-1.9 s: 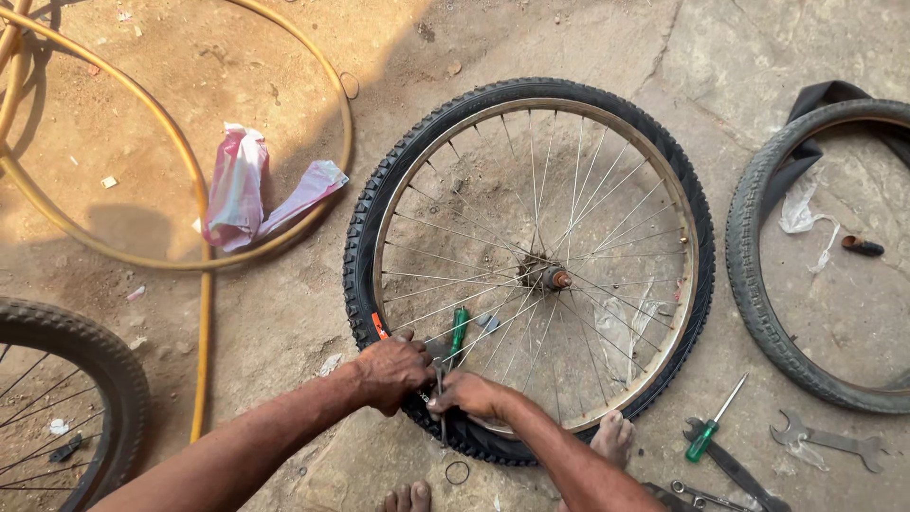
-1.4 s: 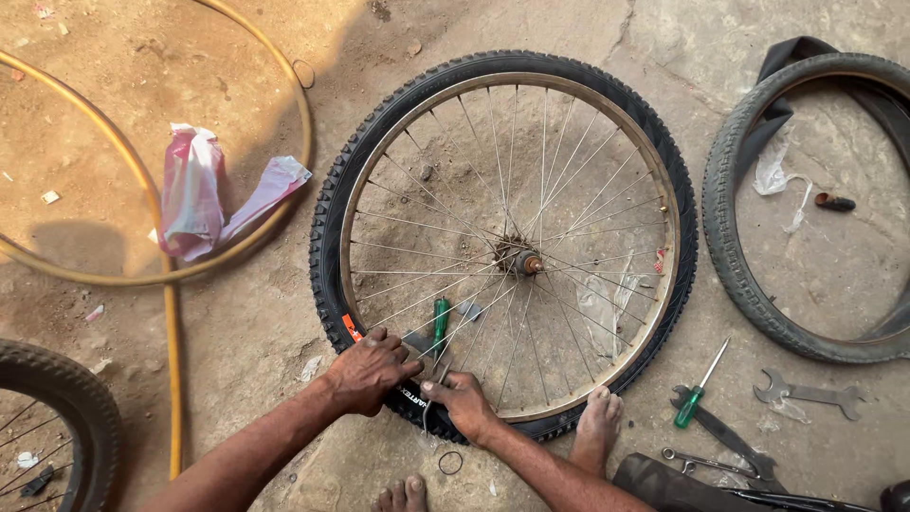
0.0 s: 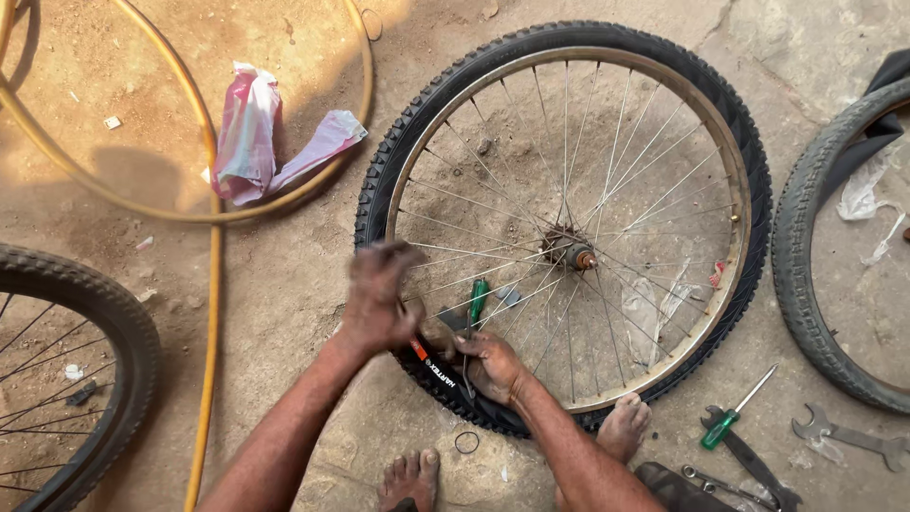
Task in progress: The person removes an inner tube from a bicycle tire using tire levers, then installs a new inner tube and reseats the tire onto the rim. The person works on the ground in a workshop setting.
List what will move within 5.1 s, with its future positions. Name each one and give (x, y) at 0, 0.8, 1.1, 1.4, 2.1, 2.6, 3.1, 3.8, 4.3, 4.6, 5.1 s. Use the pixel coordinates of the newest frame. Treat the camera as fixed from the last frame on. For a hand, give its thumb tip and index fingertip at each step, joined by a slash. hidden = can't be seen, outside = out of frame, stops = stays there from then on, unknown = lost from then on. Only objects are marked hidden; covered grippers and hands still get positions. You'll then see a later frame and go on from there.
bicycle wheel with black knobby tire: (564, 232) (600, 237) (596, 237) (591, 236) (593, 232) (586, 219) (580, 228) (586, 229) (595, 234) (545, 227) outside
bent metal tire lever: (466, 370) (474, 355) (445, 328) (433, 325) (414, 332) (408, 334) (444, 339) (443, 346) (416, 373) (411, 367) outside
left hand: (424, 293)/(420, 251) (396, 208)/(384, 225) (397, 214)/(381, 224) (397, 218)/(383, 228) (393, 218)/(385, 224) (383, 238)/(373, 236) (387, 242)/(374, 236) (391, 248)/(378, 243) (388, 254)/(384, 256) (372, 231)/(376, 243) outside/(842, 140)
right hand: (458, 343)/(450, 347) (443, 366)/(438, 363) (458, 349)/(452, 330) (445, 339)/(453, 338) (412, 356)/(404, 364) (400, 342)/(403, 345) (476, 346)/(469, 347) (462, 356)/(474, 358) (397, 376)/(396, 385) (404, 381)/(399, 382) outside

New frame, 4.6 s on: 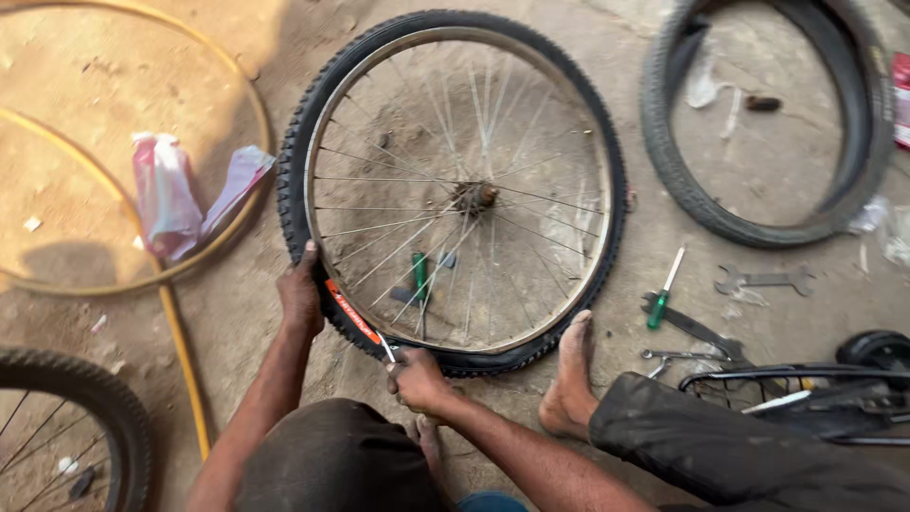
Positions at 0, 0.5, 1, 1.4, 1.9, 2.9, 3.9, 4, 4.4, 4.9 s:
bicycle wheel with black knobby tire: (455, 192) (637, 129) (851, 264) (867, 294) (801, 235) (861, 154) (746, 170) (761, 155) (734, 126) (749, 137)
bent metal tire lever: (387, 350) (533, 316) (485, 334) (498, 275) (470, 237) (445, 323) (607, 410) stops
left hand: (309, 245)/(318, 256) (566, 33)/(476, 16) (609, 252)/(514, 188) (618, 282)/(500, 144) (555, 235)/(460, 173) (582, 184)/(478, 157) (329, 140)/(387, 194) (454, 64)/(457, 166) (773, 182)/(727, 5) (681, 233)/(623, 110)
right hand: (384, 363)/(380, 367) (494, 346)/(474, 347) (473, 335)/(453, 321) (488, 276)/(481, 257) (501, 260)/(479, 245) (434, 340)/(446, 307) (735, 211)/(677, 201) (687, 208)/(642, 208) (625, 217)/(608, 217) (663, 204)/(656, 196)

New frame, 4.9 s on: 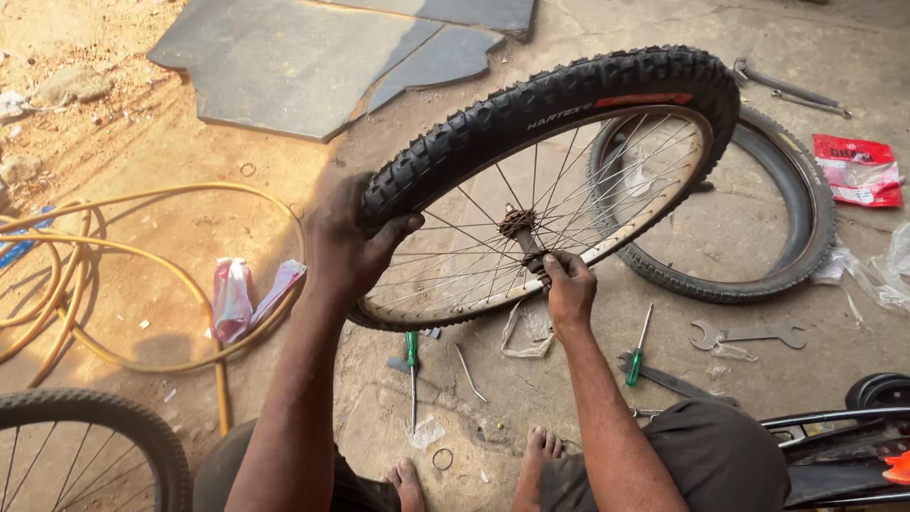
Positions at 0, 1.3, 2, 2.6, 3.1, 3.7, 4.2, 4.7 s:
bicycle wheel with black knobby tire: (537, 192) (532, 204) (556, 179) (566, 203) (526, 218) (554, 218) (608, 265) (660, 271)
left hand: (424, 216)/(380, 168) (404, 197)/(374, 168) (389, 236)/(345, 206) (398, 264)/(370, 234) (423, 235)/(360, 147) (402, 251)/(365, 221) (484, 315)/(465, 261) (540, 319)/(509, 259)
right hand: (553, 252)/(552, 249) (461, 167)/(475, 98) (564, 137)/(611, 87) (656, 114)/(645, 112) (738, 82)/(712, 99) (759, 107)/(738, 119) (898, 222)/(834, 197) outside

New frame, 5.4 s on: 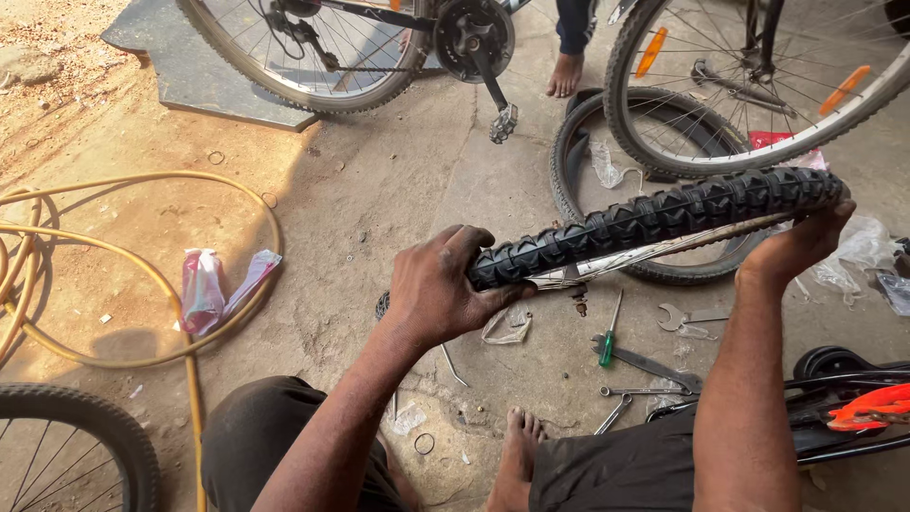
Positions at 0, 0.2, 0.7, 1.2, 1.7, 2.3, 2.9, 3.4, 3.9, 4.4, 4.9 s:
bicycle wheel with black knobby tire: (611, 245) (616, 238) (602, 237) (596, 234) (577, 237) (580, 212) (578, 204) (549, 189) (547, 202) (562, 200) (576, 212)
left hand: (524, 288)/(485, 249) (506, 275)/(467, 239) (496, 274)/(456, 241) (496, 268)/(452, 239) (491, 267)/(449, 244) (487, 243)/(442, 215) (481, 232)/(441, 212) (467, 231)/(426, 211) (460, 227)/(424, 216) (465, 255)/(441, 245) (480, 291)/(463, 262)
right hand: (847, 206)/(815, 180) (836, 200)/(807, 175) (824, 196)/(801, 173) (811, 192)/(787, 165) (778, 191)/(748, 165) (519, 370)/(517, 359) (531, 355)/(527, 349) (538, 339)/(537, 330) (581, 314)/(583, 304) (500, 297)/(499, 293) (487, 279)/(482, 276)

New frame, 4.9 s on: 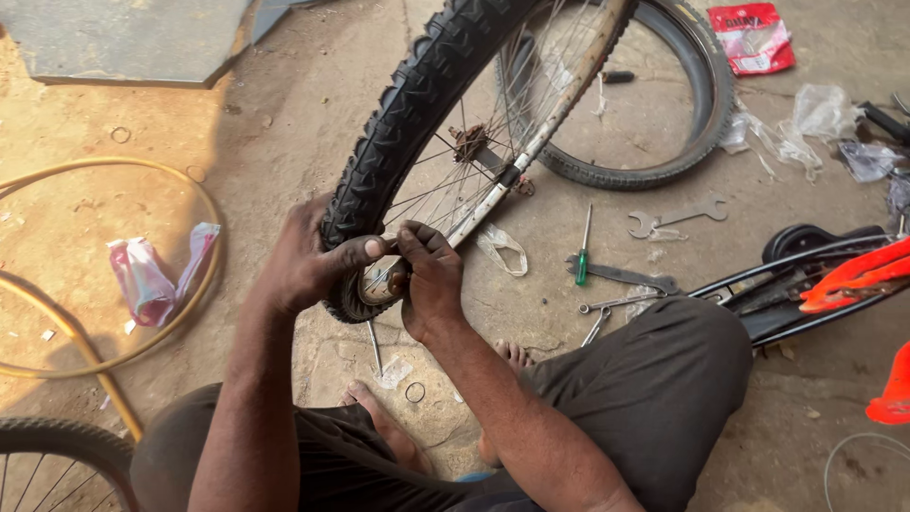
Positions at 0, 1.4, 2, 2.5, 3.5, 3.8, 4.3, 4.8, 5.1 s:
bicycle wheel with black knobby tire: (481, 139) (473, 130) (464, 132) (450, 134) (384, 167) (358, 138) (299, 115) (319, 102) (369, 123)
left hand: (385, 252)/(371, 219) (372, 241)/(352, 225) (377, 234)/(356, 220) (383, 233)/(362, 215) (406, 279)/(363, 240) (384, 259)/(351, 251) (322, 230)/(294, 242) (339, 247)/(309, 240) (347, 249)/(322, 214)
right hand: (407, 232)/(403, 229) (387, 245)/(374, 241) (384, 253)/(376, 247) (474, 262)/(474, 259) (446, 240)/(439, 243) (442, 227)/(436, 232) (450, 164)/(443, 142) (455, 191)/(457, 180) (460, 238)/(459, 233)

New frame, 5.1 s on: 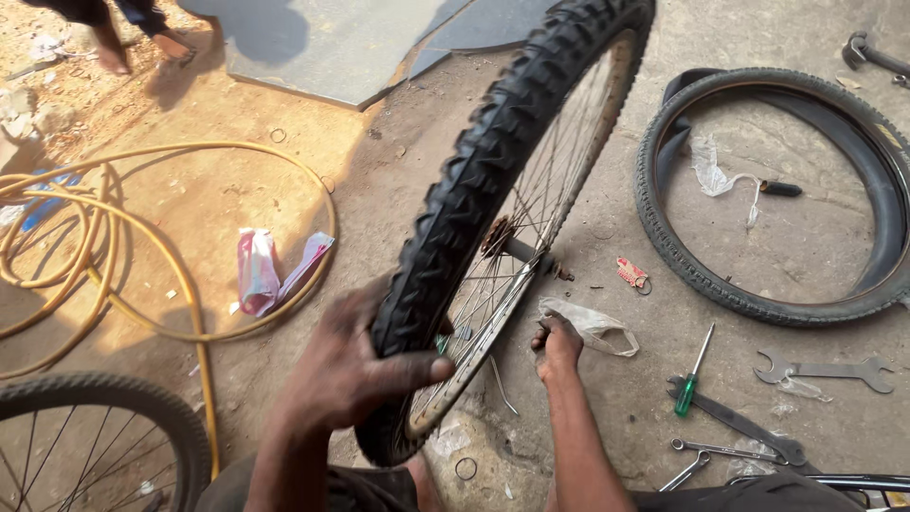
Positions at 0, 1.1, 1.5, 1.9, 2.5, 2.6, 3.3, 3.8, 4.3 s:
bicycle wheel with black knobby tire: (505, 228) (520, 275) (541, 262) (549, 270) (505, 272) (509, 272) (511, 269) stops
left hand: (440, 370)/(423, 299) (425, 387)/(392, 361) (450, 392)/(413, 327) (454, 410)/(426, 340) (440, 393)/(408, 328) (441, 394)/(410, 332) (439, 397)/(419, 351) stops
right hand: (545, 315)/(546, 309) (407, 377)/(405, 373) (446, 361)/(435, 358) (458, 364)/(432, 358) (535, 322)/(527, 312) (523, 319)/(511, 311) (457, 355)/(443, 345) (450, 363)/(432, 351) (450, 348)/(421, 339)

